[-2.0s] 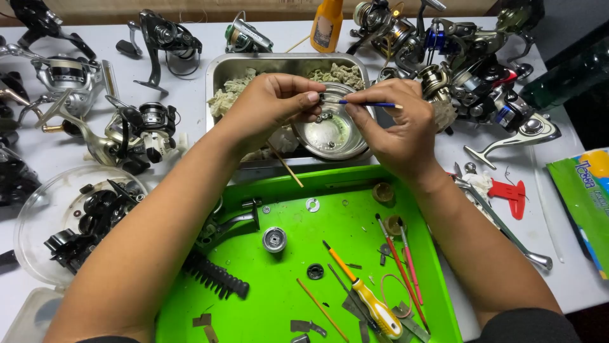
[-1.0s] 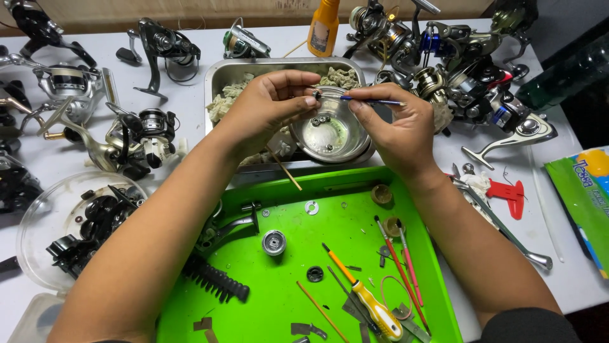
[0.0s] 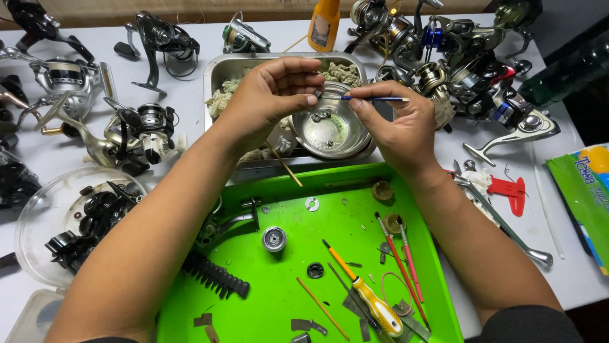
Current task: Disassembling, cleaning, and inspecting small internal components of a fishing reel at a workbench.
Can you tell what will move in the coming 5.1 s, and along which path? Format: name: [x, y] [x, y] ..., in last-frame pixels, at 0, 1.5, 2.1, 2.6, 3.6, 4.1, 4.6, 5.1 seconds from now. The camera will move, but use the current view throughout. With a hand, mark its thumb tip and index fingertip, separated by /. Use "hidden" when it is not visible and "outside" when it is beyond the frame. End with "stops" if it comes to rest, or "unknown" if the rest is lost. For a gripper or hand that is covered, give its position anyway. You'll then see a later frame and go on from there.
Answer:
small blue-handled brush: [365, 98] [342, 112] hidden hidden hidden hidden hidden hidden
small dark metal roller bearing: [318, 94] [320, 89] [249, 73] [212, 81] [225, 84] [211, 80] [221, 93] [226, 98]
crumpled stained tissue: hidden hidden hidden [248, 96] [245, 106] [252, 113] [255, 123] [252, 125]
left hand: [316, 104]/[319, 67] [319, 97]/[323, 70] [248, 81]/[252, 49] [212, 87]/[213, 71] [222, 92]/[220, 71] [210, 88]/[207, 64] [221, 98]/[212, 76] [226, 104]/[217, 83]
right hand: [351, 102]/[352, 93] [347, 117]/[340, 112] [322, 129]/[329, 124] [266, 102]/[271, 109] [235, 86]/[238, 81] [239, 81]/[231, 64] [236, 99]/[231, 83] [230, 92]/[220, 85]

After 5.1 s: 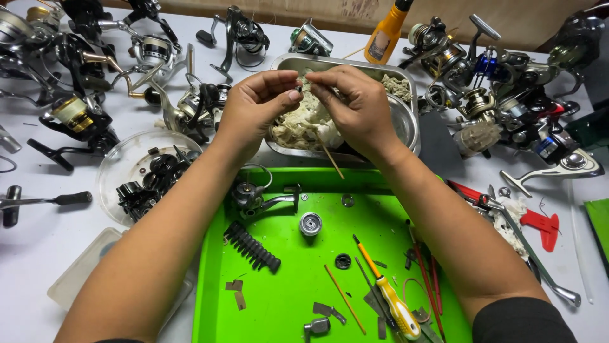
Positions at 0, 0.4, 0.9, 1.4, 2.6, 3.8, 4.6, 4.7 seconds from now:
left hand: [300, 93]/[294, 75] [301, 95]/[295, 76] [304, 98]/[298, 79] [306, 104]/[303, 85] [300, 92]/[302, 71] [309, 93]/[311, 87] [290, 80]/[297, 75] [292, 83]/[299, 74]
right hand: [312, 82]/[306, 75] [312, 87]/[306, 79] [308, 94]/[303, 91] [310, 96]/[304, 99] [312, 92]/[313, 95] [317, 91]/[317, 94] [319, 90]/[318, 91] [319, 89]/[318, 89]

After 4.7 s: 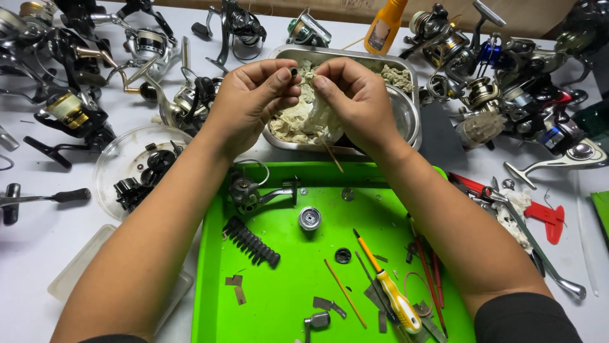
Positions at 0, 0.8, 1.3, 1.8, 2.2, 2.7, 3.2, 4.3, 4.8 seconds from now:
small dark metal roller bearing: [294, 71] [312, 77] [312, 82] [312, 87] hidden hidden hidden hidden [326, 72]
crumpled stained tissue: [322, 112] [318, 110] [294, 84] [297, 83] [291, 74] [328, 62] [299, 83] [298, 74] [312, 67]
left hand: [288, 75]/[296, 66] [316, 88]/[312, 63] [296, 80]/[310, 54] [306, 86]/[311, 66] [305, 78]/[298, 58] [284, 56]/[284, 18] [340, 148]/[349, 66] [334, 131]/[338, 65] [314, 123]/[292, 24]
right hand: [316, 81]/[315, 81] [313, 83]/[310, 69] [308, 87]/[304, 76] [305, 89]/[308, 78] [301, 94]/[304, 61] [335, 67]/[333, 65] [308, 99]/[311, 89] [324, 82]/[317, 69] [320, 75]/[320, 63]

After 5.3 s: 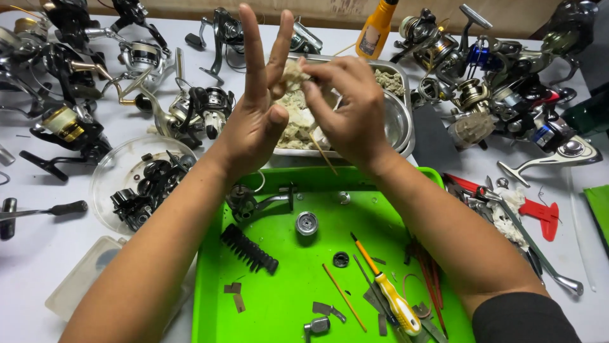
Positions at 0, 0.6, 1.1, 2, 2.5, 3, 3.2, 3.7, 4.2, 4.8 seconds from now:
small dark metal roller bearing: hidden hidden hidden hidden [320, 74] hidden hidden hidden [285, 98] hidden
crumpled stained tissue: [293, 73] [316, 49] [288, 105] [294, 73] [309, 66] [309, 57] [304, 67] [300, 73] [289, 78] [281, 97]
left hand: [280, 112]/[244, 19] [263, 106]/[229, 12] [281, 124]/[245, 28] [271, 100]/[238, 22] [295, 122]/[289, 39] [253, 61]/[272, 26] [235, 43]/[267, 48] [189, 36]/[229, 76] [230, 51]/[271, 59] [260, 61]/[287, 70]
right hand: [307, 82]/[305, 69] [333, 64]/[330, 56] [283, 109]/[279, 104] [299, 93]/[295, 81] [316, 78]/[314, 62] [333, 65]/[328, 56] [324, 71]/[321, 60] [328, 69]/[325, 60] [288, 106]/[287, 89] [282, 115]/[281, 99]

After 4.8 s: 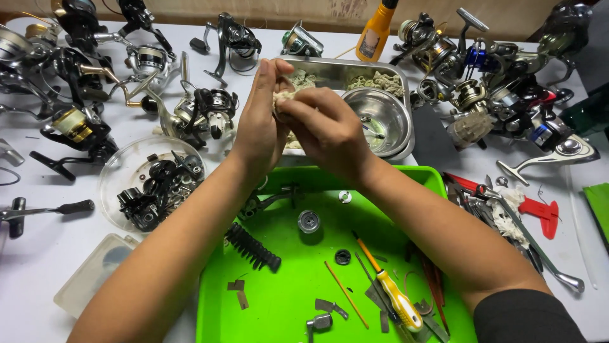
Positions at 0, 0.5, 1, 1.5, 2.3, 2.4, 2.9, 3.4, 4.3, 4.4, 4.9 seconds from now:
small dark metal roller bearing: hidden hidden hidden [315, 81] [320, 72] [318, 73] [314, 78] [318, 119] [323, 187] [324, 187] [325, 192]
crumpled stained tissue: [283, 100] [276, 109] [292, 96] [296, 76] hidden hidden hidden hidden hidden hidden hidden
left hand: [262, 65]/[289, 74] [256, 60]/[277, 89] [274, 75]/[303, 83] [297, 83]/[305, 68] [297, 81]/[304, 64] [300, 83]/[307, 69] [313, 86]/[316, 75] [329, 115]/[322, 119] [316, 194]/[317, 183] [316, 193]/[318, 183] [316, 196]/[320, 190]
right hand: [284, 117]/[282, 101] [279, 126]/[276, 110] [300, 91]/[296, 82] [308, 86]/[310, 75] [323, 80]/[321, 67] [322, 81]/[319, 69] [321, 84]/[315, 74] [345, 115]/[340, 119] [329, 195]/[325, 180] stops

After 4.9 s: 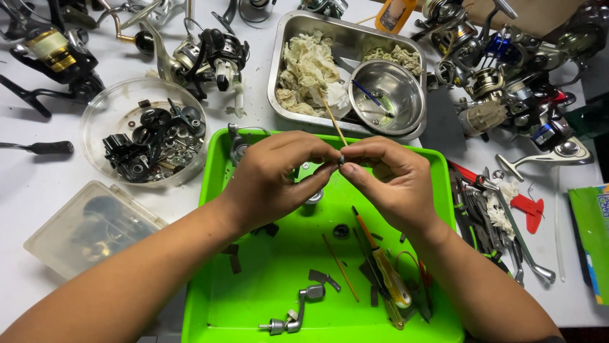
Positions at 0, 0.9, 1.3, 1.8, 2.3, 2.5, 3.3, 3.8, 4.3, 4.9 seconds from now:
small dark metal roller bearing: [341, 160] [345, 159] [342, 155] [341, 154] [340, 156] [339, 156] [328, 150] [333, 156] [329, 153] [326, 151]
yellow and white screwdriver: [386, 268] [386, 268] [386, 268] [386, 268] [386, 268] [386, 268] [386, 268] [386, 268] [385, 265] [482, 239]
left hand: [333, 163]/[340, 156] [337, 161]/[344, 154] [336, 159]/[342, 148] [331, 156]/[338, 147] [333, 155]/[337, 147] [334, 159]/[337, 151] [327, 159]/[333, 141] [331, 164]/[333, 147] [327, 161]/[330, 146] [327, 156]/[328, 147]
right hand: [344, 168]/[345, 149] [354, 164]/[342, 158] [348, 165]/[344, 158] [348, 164]/[351, 153] [340, 161]/[343, 152] [340, 158]/[342, 153] [432, 221]/[421, 195] [364, 273]/[358, 266] [390, 279]/[396, 257] [479, 262]/[498, 238]

